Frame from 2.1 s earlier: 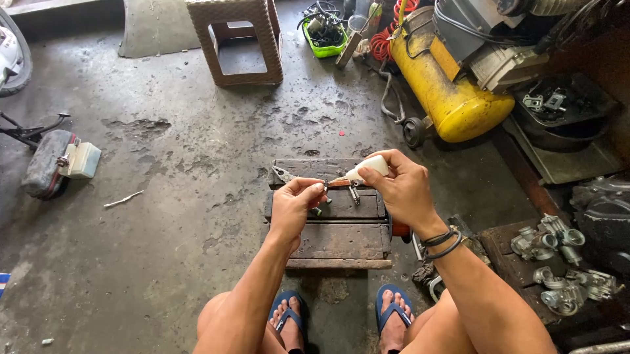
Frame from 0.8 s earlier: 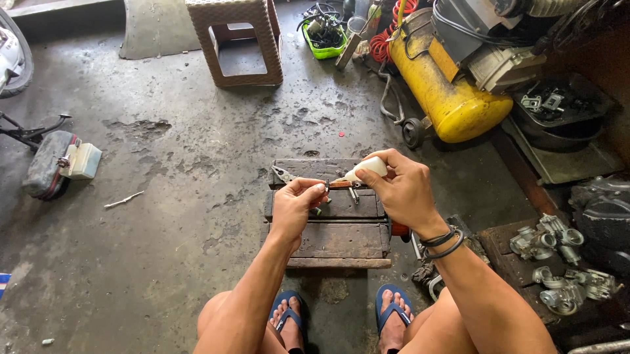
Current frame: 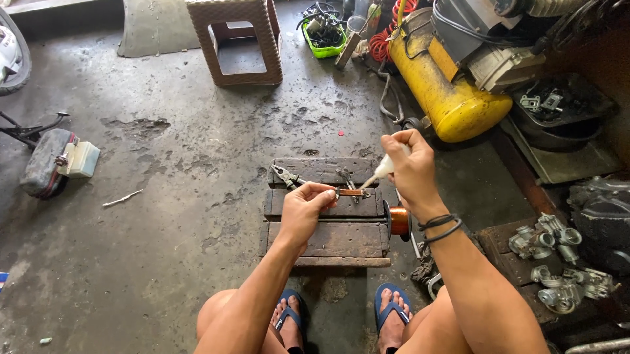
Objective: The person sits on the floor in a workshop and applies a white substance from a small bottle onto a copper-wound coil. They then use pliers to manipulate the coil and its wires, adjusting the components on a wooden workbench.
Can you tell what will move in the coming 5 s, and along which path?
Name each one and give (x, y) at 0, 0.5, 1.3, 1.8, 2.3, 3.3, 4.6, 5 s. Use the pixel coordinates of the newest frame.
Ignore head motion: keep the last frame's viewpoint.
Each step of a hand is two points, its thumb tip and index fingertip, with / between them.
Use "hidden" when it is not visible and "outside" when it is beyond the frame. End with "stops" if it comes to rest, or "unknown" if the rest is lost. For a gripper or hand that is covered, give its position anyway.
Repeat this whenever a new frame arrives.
small white glue bottle: (387, 164) (376, 169) (367, 169) (366, 170) (365, 171) (382, 177) (390, 176) (395, 171)
small copper-wound coil: (350, 193) (354, 197) (356, 197) (353, 195) (353, 196) (336, 201) (342, 212) (347, 214)
left hand: (334, 193)/(334, 188) (337, 197)/(337, 190) (338, 196)/(338, 191) (335, 196)/(335, 191) (335, 197)/(335, 192) (320, 201)/(321, 195) (329, 212)/(330, 208) (335, 214)/(335, 210)
right hand: (384, 134)/(389, 142) (373, 133)/(381, 153) (369, 130)/(376, 154) (367, 132)/(372, 155) (367, 135)/(372, 158) (382, 157)/(388, 161) (397, 158)/(396, 165) (401, 156)/(396, 163)

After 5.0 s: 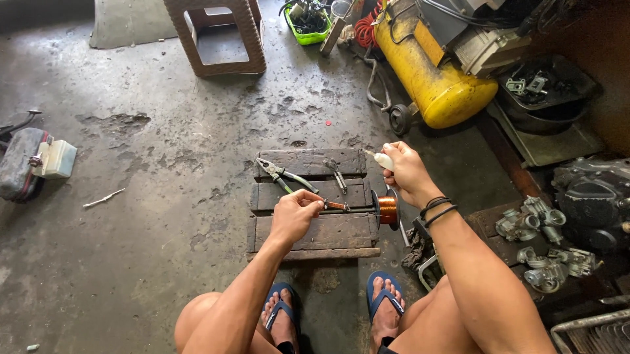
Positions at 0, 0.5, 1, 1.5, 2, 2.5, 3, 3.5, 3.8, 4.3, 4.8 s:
small white glue bottle: (383, 160) (381, 164) (379, 161) (378, 160) (381, 163) (378, 165) (362, 171) (293, 182) (265, 192) (262, 188) (263, 184)
small copper-wound coil: (336, 206) (338, 209) (338, 209) (338, 213) (337, 214) (332, 216) stops
pliers with green and black handles: (279, 173) (279, 173) (279, 173) (279, 173) (279, 173) (279, 173) (279, 173) (279, 173) (280, 174) (281, 175) (310, 162)
left hand: (323, 206)/(323, 202) (326, 209)/(327, 205) (326, 209)/(326, 204) (327, 212)/(328, 208) (325, 214)/(326, 211) (317, 214)/(319, 213) (315, 207)/(316, 204) (300, 185)/(298, 179) (270, 197)/(268, 190) (268, 198)/(264, 189) (272, 182)/(266, 184)
right hand: (388, 144)/(384, 152) (384, 145)/(379, 152) (385, 144)/(379, 153) (386, 146)/(381, 154) (383, 145)/(378, 154) (379, 147)/(374, 156) (366, 154)/(360, 163) (305, 171)/(307, 177) (291, 197)/(301, 185) (290, 193)/(300, 184) (323, 171)/(329, 186)

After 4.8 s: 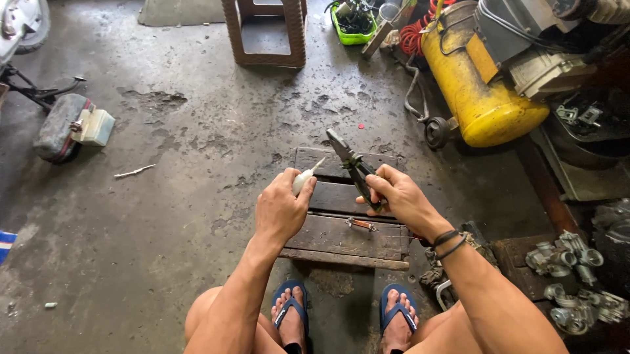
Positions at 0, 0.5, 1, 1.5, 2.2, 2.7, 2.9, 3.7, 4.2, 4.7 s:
small white glue bottle: (302, 181) (316, 176) (309, 174) (307, 175) (308, 175) (307, 175) (307, 176) (306, 176) (307, 176) (299, 188)
pliers with green and black handles: (354, 165) (366, 167) (363, 169) (361, 169) (360, 173) (361, 171) (362, 169) (361, 172) (360, 170) (376, 161)
left hand: (313, 180)/(304, 181) (330, 174)/(318, 175) (320, 172)/(310, 173) (319, 173)/(308, 174) (319, 174)/(310, 175) (320, 174)/(310, 175) (319, 174)/(310, 176) (319, 172)/(317, 181) (319, 173)/(319, 185) (307, 195)/(298, 193)
right hand: (367, 176)/(369, 193) (379, 183)/(381, 192) (380, 188)/(386, 196) (378, 190)/(385, 196) (378, 199)/(370, 179) (379, 195)/(370, 175) (374, 192)/(373, 173) (377, 196)/(376, 182) (379, 196)/(379, 184) (389, 187)/(392, 176)

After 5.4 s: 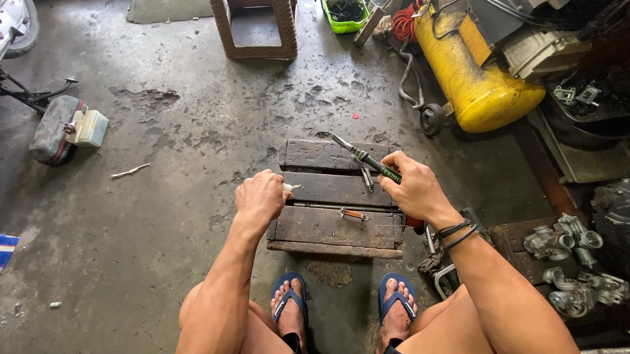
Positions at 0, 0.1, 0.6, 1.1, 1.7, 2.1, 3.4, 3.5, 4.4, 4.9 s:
small white glue bottle: (286, 189) (286, 188) (287, 188) (296, 175) (296, 172) (294, 170) (295, 173) (293, 171) (294, 171) (289, 172)
pliers with green and black handles: (362, 156) (361, 156) (362, 161) (349, 159) (343, 159) (348, 157) (344, 158) (352, 151) (346, 163) (346, 164)
left hand: (286, 195)/(283, 188) (286, 194)/(282, 188) (286, 194)/(282, 188) (307, 178)/(298, 179) (309, 173)/(301, 173) (308, 172)/(301, 172) (307, 175)/(301, 176) (308, 170)/(302, 177) (303, 164)/(305, 181) (306, 171)/(300, 177)
right hand: (381, 181)/(382, 169) (381, 182)/(383, 170) (382, 184)/(383, 171) (358, 180)/(362, 178) (354, 181)/(359, 174) (355, 179)/(361, 175) (354, 188)/(361, 179) (362, 178)/(368, 172) (358, 187)/(362, 180) (361, 187)/(369, 182)

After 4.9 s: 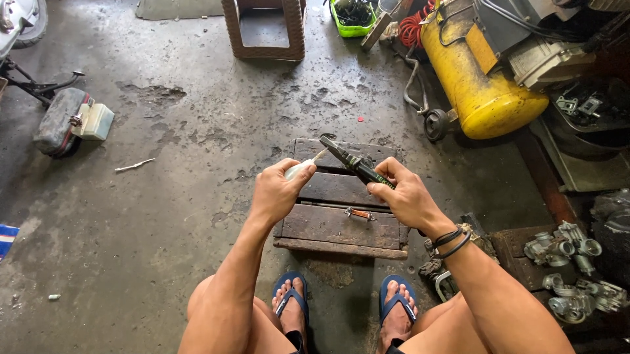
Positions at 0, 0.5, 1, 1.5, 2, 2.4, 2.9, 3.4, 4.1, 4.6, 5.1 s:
right hand: (369, 187)/(376, 182) (371, 187)/(376, 184) (371, 190)/(376, 183) (373, 191)/(377, 184) (371, 189)/(375, 185) (368, 186)/(375, 181) (355, 186)/(362, 187) (362, 188)/(369, 185) stops

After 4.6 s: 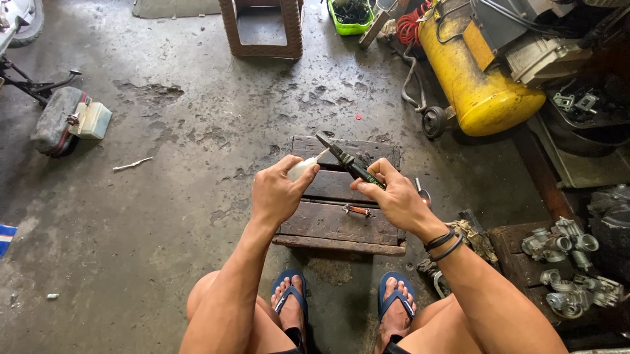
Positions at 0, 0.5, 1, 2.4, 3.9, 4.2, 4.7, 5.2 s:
small white glue bottle: (301, 168) (302, 168) (303, 170) (303, 171) (315, 175) (316, 179) (315, 173) (316, 172)
pliers with green and black handles: (348, 160) (350, 160) (351, 160) (353, 160) (363, 162) stops
left hand: (317, 170)/(306, 167) (317, 170)/(307, 167) (317, 171)/(306, 167) (320, 168)/(316, 172) (334, 173)/(326, 175) (335, 177)/(330, 180) (333, 171)/(325, 173) (332, 171)/(326, 169)
right hand: (357, 185)/(363, 182) (359, 184)/(364, 181) (361, 183)/(367, 179) (362, 181)/(368, 185) (365, 179)/(361, 170) (376, 175)/(375, 160) (370, 175)/(374, 156) (361, 174)/(359, 183)

